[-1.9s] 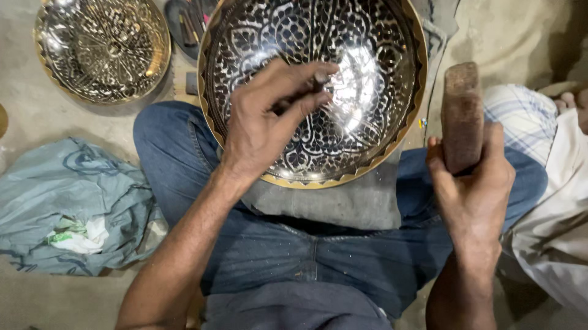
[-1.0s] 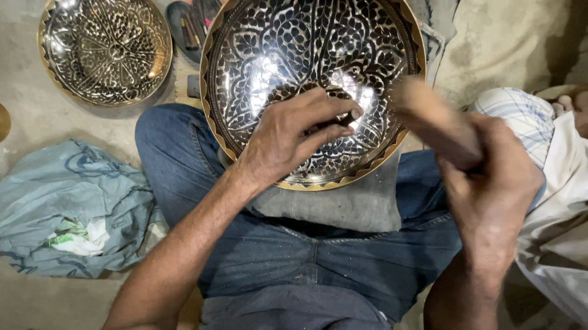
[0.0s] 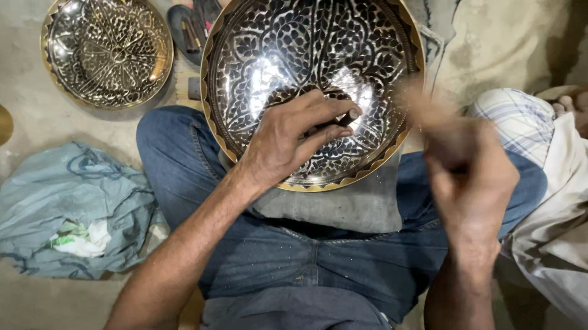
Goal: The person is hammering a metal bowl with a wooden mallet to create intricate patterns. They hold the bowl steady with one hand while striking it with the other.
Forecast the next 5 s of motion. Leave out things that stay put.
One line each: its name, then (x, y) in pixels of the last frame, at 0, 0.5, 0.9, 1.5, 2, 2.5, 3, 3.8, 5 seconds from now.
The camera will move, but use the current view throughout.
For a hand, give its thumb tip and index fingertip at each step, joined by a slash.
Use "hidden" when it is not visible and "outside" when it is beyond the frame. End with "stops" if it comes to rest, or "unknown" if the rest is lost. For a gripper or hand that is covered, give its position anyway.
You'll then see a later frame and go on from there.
wooden block mallet: (436, 128) (462, 115) (426, 125) (404, 126) (425, 124) (400, 127) (402, 129) (434, 126) (443, 124)
small metal chisel: (346, 117) (347, 117) (325, 100) (346, 115) (348, 112) (345, 114) (344, 114) (346, 112) (348, 109)
left hand: (342, 136)/(354, 113) (344, 133)/(355, 112) (329, 116)/(331, 95) (344, 131)/(351, 110) (342, 130)/(357, 105) (342, 130)/(354, 106) (344, 132)/(352, 107) (341, 129)/(354, 106) (340, 127)/(353, 105)
right hand: (438, 143)/(454, 133) (426, 140)/(460, 121) (425, 154)/(449, 131) (422, 154)/(436, 123) (428, 153)/(450, 131) (424, 154)/(434, 135) (427, 148)/(442, 136) (434, 145)/(461, 126) (433, 144)/(457, 132)

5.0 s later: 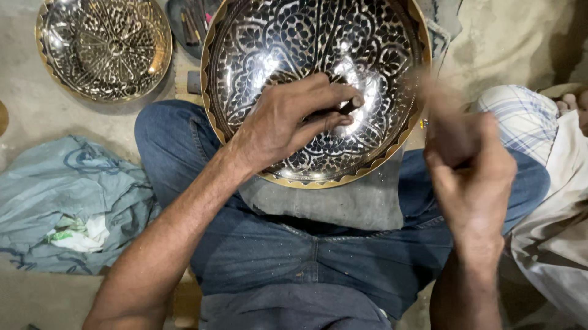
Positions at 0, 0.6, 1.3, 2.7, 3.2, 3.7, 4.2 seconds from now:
wooden block mallet: (445, 121) (403, 121) (508, 128) (429, 123) (427, 116) (414, 120) (478, 124)
small metal chisel: (349, 105) (346, 107) (350, 105) (349, 108) (338, 91) (350, 105) (348, 102)
left hand: (341, 124)/(354, 101) (345, 124)/(356, 100) (343, 122)/(357, 100) (342, 128)/(360, 100) (339, 108)/(343, 82) (345, 123)/(355, 99) (344, 119)/(357, 97)
right hand: (434, 141)/(459, 129) (428, 151)/(441, 134) (464, 113)/(481, 116) (431, 149)/(452, 126) (428, 136)/(447, 121) (421, 148)/(441, 120) (439, 123)/(466, 110)

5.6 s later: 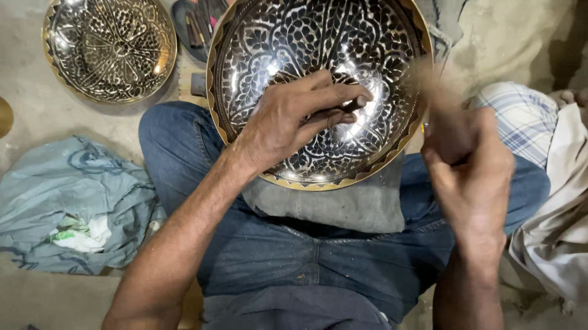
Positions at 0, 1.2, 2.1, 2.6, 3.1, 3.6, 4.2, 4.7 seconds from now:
wooden block mallet: (443, 116) (407, 134) (405, 134) (413, 133) (407, 135) (414, 131) (454, 131) (403, 134)
small metal chisel: (354, 105) (355, 123) (346, 122) (357, 120) (354, 124) (356, 121) (356, 121) (350, 124)
left hand: (349, 124)/(366, 98) (352, 137)/(359, 115) (346, 139)/(351, 114) (352, 140)/(363, 116) (354, 142)/(364, 119) (352, 138)/(362, 113) (353, 141)/(361, 116) (350, 139)/(357, 119)
right hand: (431, 140)/(459, 122) (420, 164)/(435, 131) (419, 165)/(434, 133) (421, 160)/(439, 130) (434, 153)/(450, 149) (438, 164)/(455, 137) (431, 153)/(450, 128) (429, 164)/(443, 148)

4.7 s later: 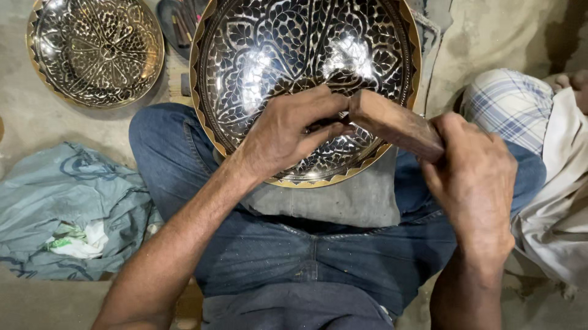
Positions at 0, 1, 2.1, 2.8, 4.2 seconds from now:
wooden block mallet: (398, 126) (431, 118) (396, 128) (398, 126) (399, 119)
right hand: (425, 155)/(438, 138) (429, 146)/(443, 124) (426, 158)/(437, 138) (421, 155)/(435, 133) (427, 147)/(441, 126)

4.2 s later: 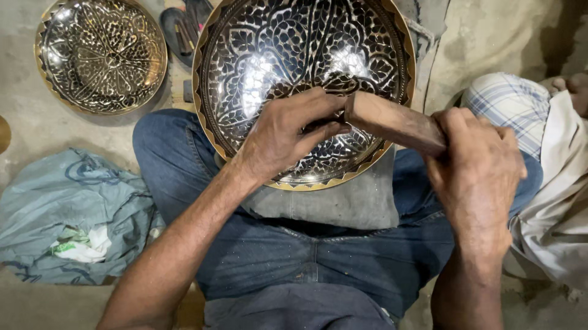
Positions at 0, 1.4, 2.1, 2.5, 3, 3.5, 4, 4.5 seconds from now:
wooden block mallet: (399, 123) (395, 127) (407, 131) (397, 132) (461, 130) (396, 130) (395, 131) (390, 113)
small metal chisel: (339, 116) (345, 117) (352, 115) (344, 118) (352, 114) (346, 117) (334, 113) (324, 115)
left hand: (342, 131)/(350, 108) (345, 130)/(358, 107) (347, 135)/(364, 108) (345, 132)/(363, 102) (344, 134)/(363, 108) (346, 134)/(362, 104) (335, 124)/(345, 106) (329, 125)/(330, 107)
right hand: (426, 150)/(440, 129) (417, 158)/(428, 140) (420, 154)/(436, 133) (421, 156)/(430, 134) (421, 134)/(450, 130) (417, 162)/(429, 137) (423, 158)/(433, 133) (417, 130)/(424, 99)

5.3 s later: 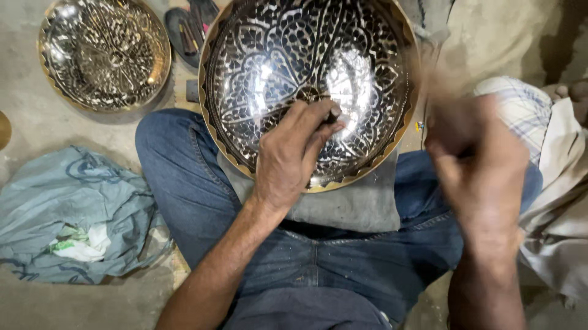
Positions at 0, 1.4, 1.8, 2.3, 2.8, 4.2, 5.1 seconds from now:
wooden block mallet: (446, 112) (400, 121) (401, 116) (388, 107) (389, 99) (393, 97) (401, 104)
small metal chisel: (332, 115) (333, 115) (327, 114) (322, 115) (316, 114) (318, 114) (323, 112)
left hand: (336, 130)/(335, 110) (331, 128)/(334, 108) (326, 127)/(330, 104) (322, 127)/(320, 111) (321, 127)/(318, 111) (324, 127)/(321, 113) (324, 125)/(323, 105)
right hand: (430, 136)/(454, 111) (422, 149)/(438, 125) (419, 136)/(436, 121) (420, 115)/(437, 97) (436, 109)/(451, 97) (428, 118)/(451, 91) (437, 115)/(454, 91)

